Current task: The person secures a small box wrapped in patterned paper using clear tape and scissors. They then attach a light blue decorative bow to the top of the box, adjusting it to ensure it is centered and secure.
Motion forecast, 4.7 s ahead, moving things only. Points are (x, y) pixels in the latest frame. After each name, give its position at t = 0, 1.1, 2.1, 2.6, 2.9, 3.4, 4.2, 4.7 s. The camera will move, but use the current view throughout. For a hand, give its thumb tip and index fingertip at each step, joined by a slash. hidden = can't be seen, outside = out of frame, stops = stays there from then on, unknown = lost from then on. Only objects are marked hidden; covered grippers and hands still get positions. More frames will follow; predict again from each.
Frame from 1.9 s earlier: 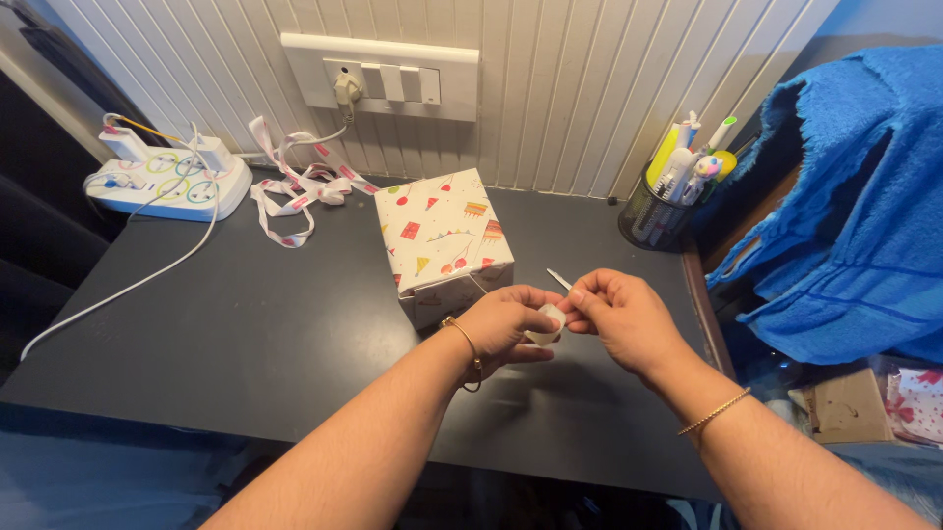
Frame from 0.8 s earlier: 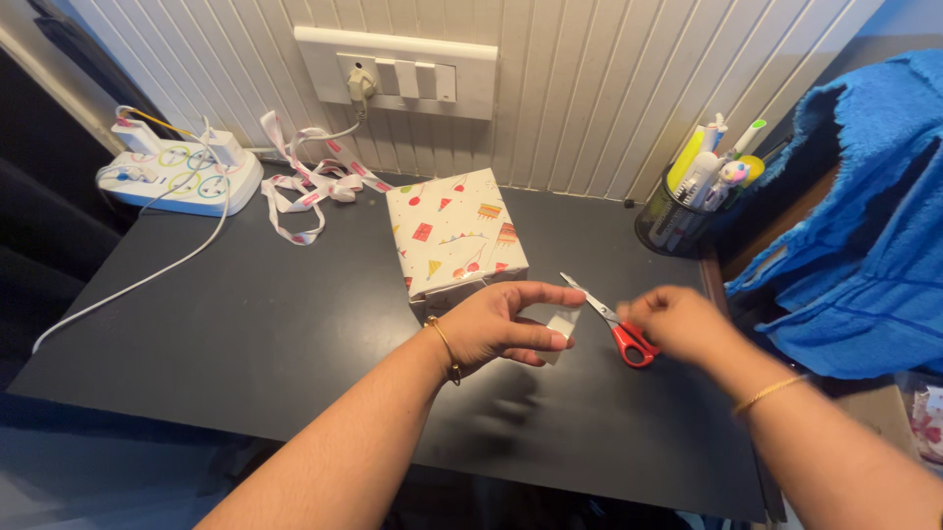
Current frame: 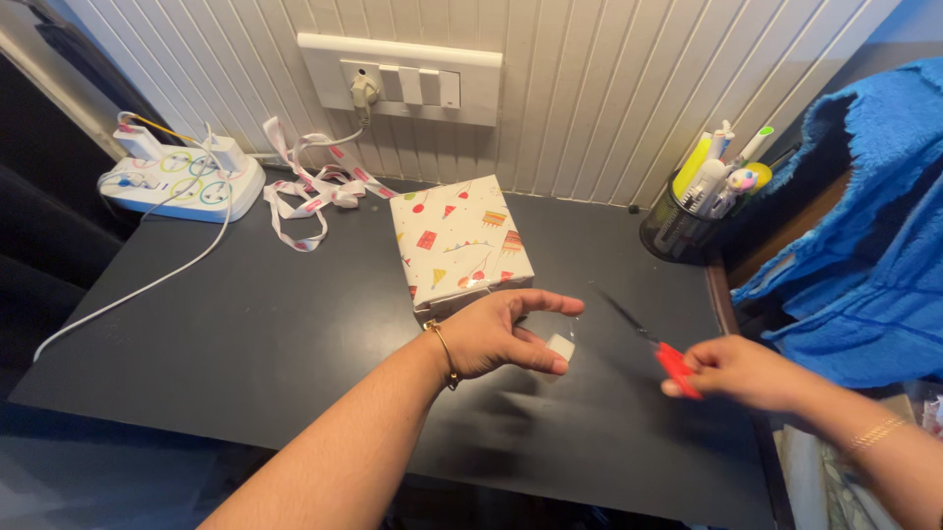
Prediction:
box wrapped in patterned paper: (461, 246) (461, 246) (461, 246) (461, 246) (461, 246) (471, 255) (483, 245) (480, 240)
roll of clear tape: (558, 349) (566, 353) (547, 376) (571, 366) (559, 362) (541, 357) stops
red-handled scissors: (659, 350) (689, 371) (625, 339) stops
left hand: (557, 368)/(576, 308) (561, 364)/(591, 304) (528, 357)/(578, 302) (566, 368)/(573, 317) (568, 384)/(569, 337) (468, 335)/(435, 245) (473, 234)/(436, 203) (467, 197)/(431, 205)
right hand: (668, 384)/(689, 390) (721, 413)/(755, 414) (608, 295)/(597, 289) (640, 280)/(635, 283) (611, 301)/(613, 310) (542, 303)/(546, 306) (524, 194)/(524, 203) (505, 189)/(526, 200)

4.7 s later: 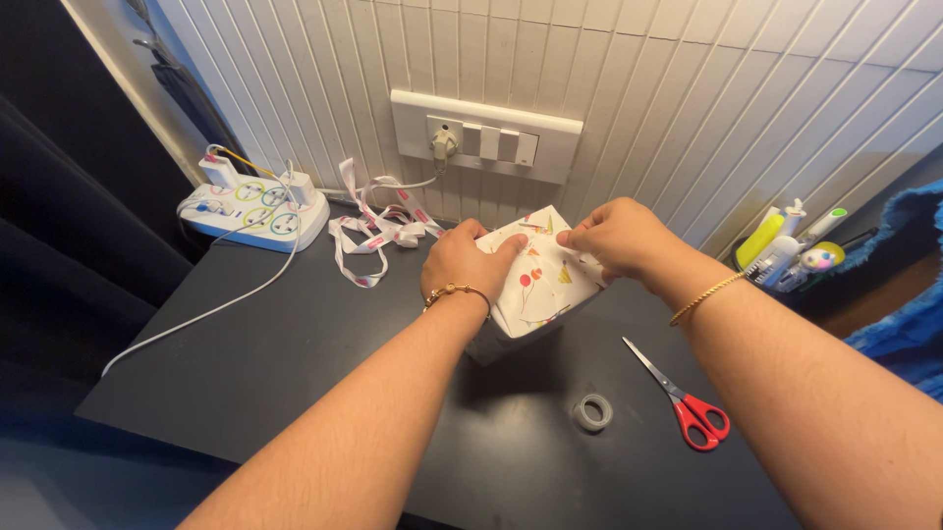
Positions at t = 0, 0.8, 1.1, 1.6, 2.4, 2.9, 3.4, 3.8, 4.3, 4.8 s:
box wrapped in patterned paper: (533, 286) (526, 278) (532, 279) (528, 283) (550, 303) (572, 303) (535, 316) (521, 325) (533, 337) (536, 343)
left hand: (523, 243)/(486, 248) (518, 240)/(483, 247) (514, 237)/(483, 246) (486, 228)/(477, 236) (473, 277)/(475, 295) (494, 322)/(478, 312) (484, 310)/(474, 300) (481, 327)/(468, 331) (486, 321)/(418, 279) (497, 338)/(428, 293)
right hand: (561, 239)/(579, 250) (552, 250)/(592, 231) (569, 235)/(585, 234) (541, 243)/(575, 245) (582, 259)/(600, 275) (574, 295)/(627, 266) (583, 306)/(557, 313) (563, 317)/(564, 320) (561, 319)/(574, 294) (579, 324)/(561, 285)

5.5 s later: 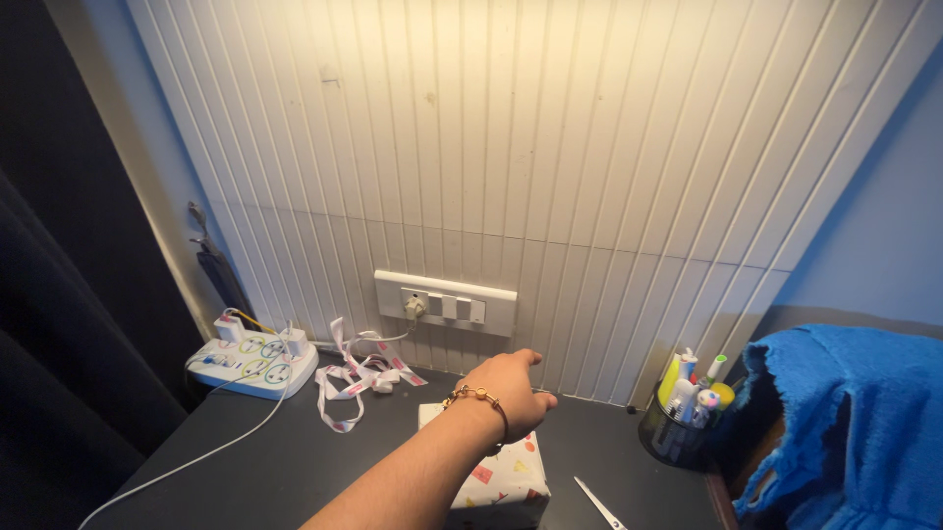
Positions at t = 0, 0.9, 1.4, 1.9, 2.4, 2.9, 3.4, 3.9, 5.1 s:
light blue ribbon bow: hidden (546, 377) (488, 385) (478, 404) (513, 362) (540, 365) (591, 375) (525, 357) (449, 305)
left hand: (552, 401)/(532, 358) (534, 363)/(554, 395) (472, 372)/(486, 383) (471, 382)/(455, 380) (479, 324)/(499, 332) (524, 374)/(526, 363) (536, 352)/(556, 383) (509, 343)/(514, 358) (438, 287)/(452, 300)
right hand: (629, 180)/(639, 179) (555, 431)/(552, 455) (541, 423)/(540, 425) (553, 383)/(548, 348) (534, 349)/(518, 355) (565, 365)/(560, 364) (601, 390)/(598, 398) (582, 375)/(561, 361) (567, 378)/(551, 398)

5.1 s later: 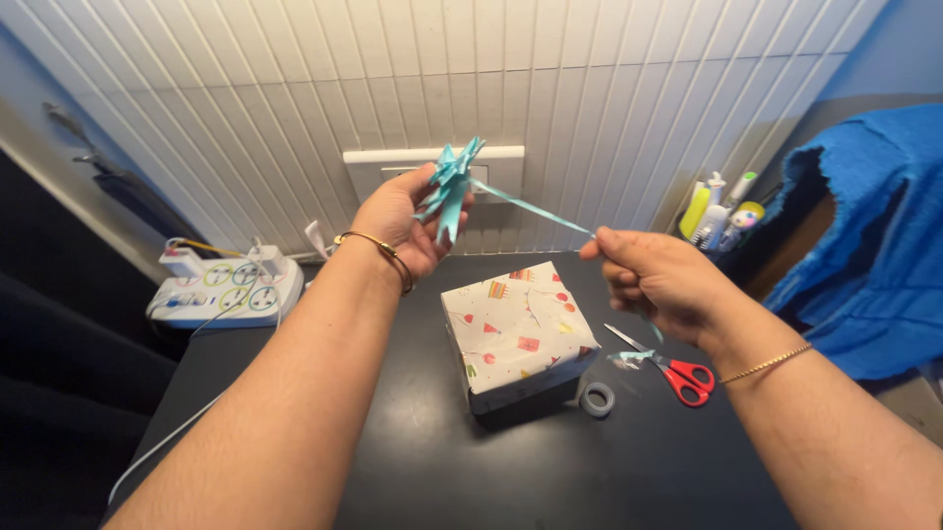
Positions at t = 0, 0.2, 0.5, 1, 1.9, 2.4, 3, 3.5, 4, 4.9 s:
light blue ribbon bow: (452, 181) (451, 175) (459, 181) (414, 182) (435, 190) (424, 218) (425, 213) (472, 227) (491, 243) (507, 281)
left hand: (433, 162)/(453, 175) (433, 155)/(449, 170) (438, 150)/(452, 163) (422, 167)/(424, 169) (409, 167)/(419, 183) (402, 192)/(406, 214) (418, 201)/(433, 216) (451, 202)/(459, 223) (472, 211)/(471, 235) (497, 253)/(492, 276)
right hand: (603, 234)/(586, 259) (635, 275)/(616, 296) (660, 344)/(646, 360) (647, 389)/(639, 396) (751, 284)/(726, 282) (740, 286)/(703, 305) (647, 374)/(634, 388) (493, 254)/(487, 245) (525, 269)/(509, 267) (581, 428)/(563, 429)

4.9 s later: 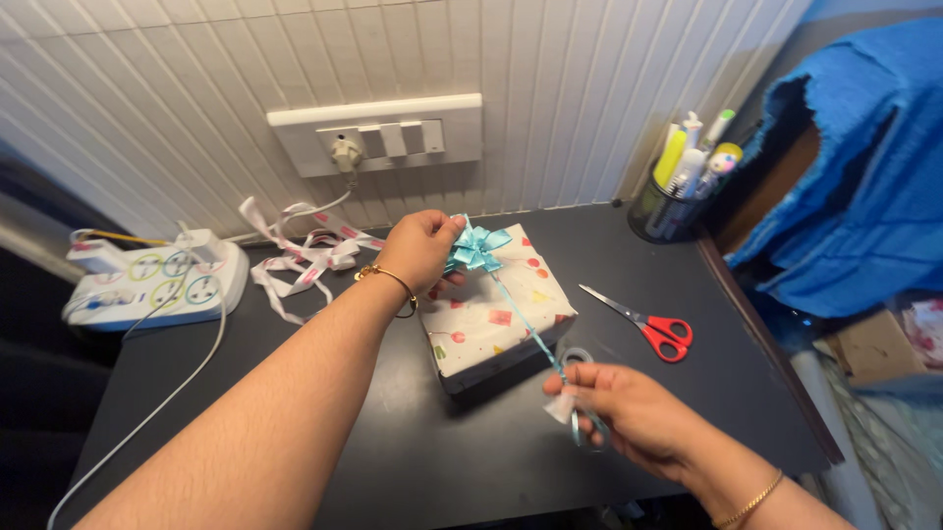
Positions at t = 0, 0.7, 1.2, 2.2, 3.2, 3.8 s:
light blue ribbon bow: (477, 247) (494, 267) (502, 261) (492, 275) (509, 263) (508, 261)
left hand: (464, 218)/(462, 244) (480, 245)/(480, 260) (476, 248)/(479, 254) (471, 261)/(469, 269) (492, 283)/(492, 289) (485, 259)/(491, 274)
right hand: (567, 395)/(549, 397) (587, 324)/(587, 332) (512, 282)/(497, 289) (519, 327)/(540, 351) (513, 298)/(506, 299) (515, 284)/(513, 292)

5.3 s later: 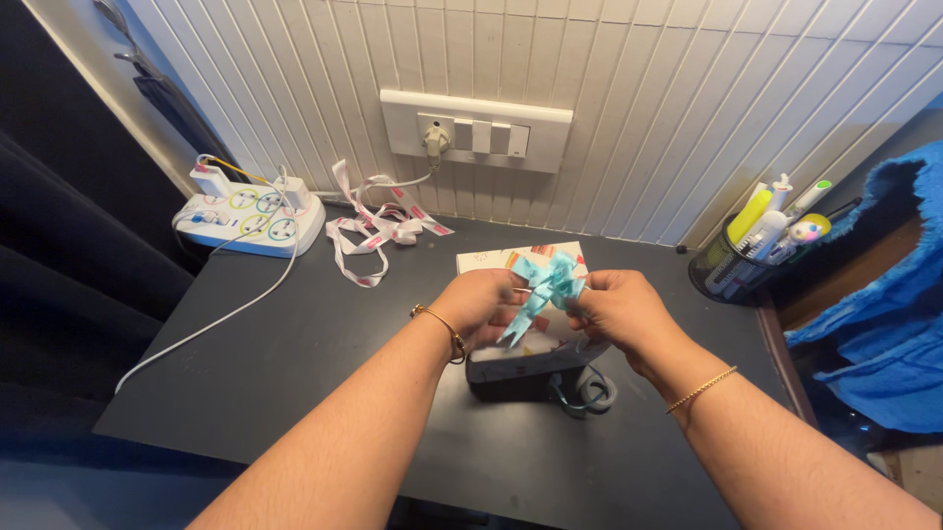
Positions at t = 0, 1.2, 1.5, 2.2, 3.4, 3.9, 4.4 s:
light blue ribbon bow: (548, 284) (515, 270) (538, 275) (539, 282) (537, 279) (546, 285) (535, 284)
left hand: (520, 289)/(536, 283) (509, 262)/(506, 275) (525, 272)/(522, 280) (526, 282)/(519, 285) (524, 294)/(498, 271) (516, 298)/(533, 291) (496, 280)/(497, 268)
right hand: (569, 299)/(563, 300) (631, 300)/(631, 304) (623, 359)/(623, 368) (601, 312)/(602, 303) (556, 328)/(551, 299) (679, 324)/(672, 311) (629, 405)/(604, 373)

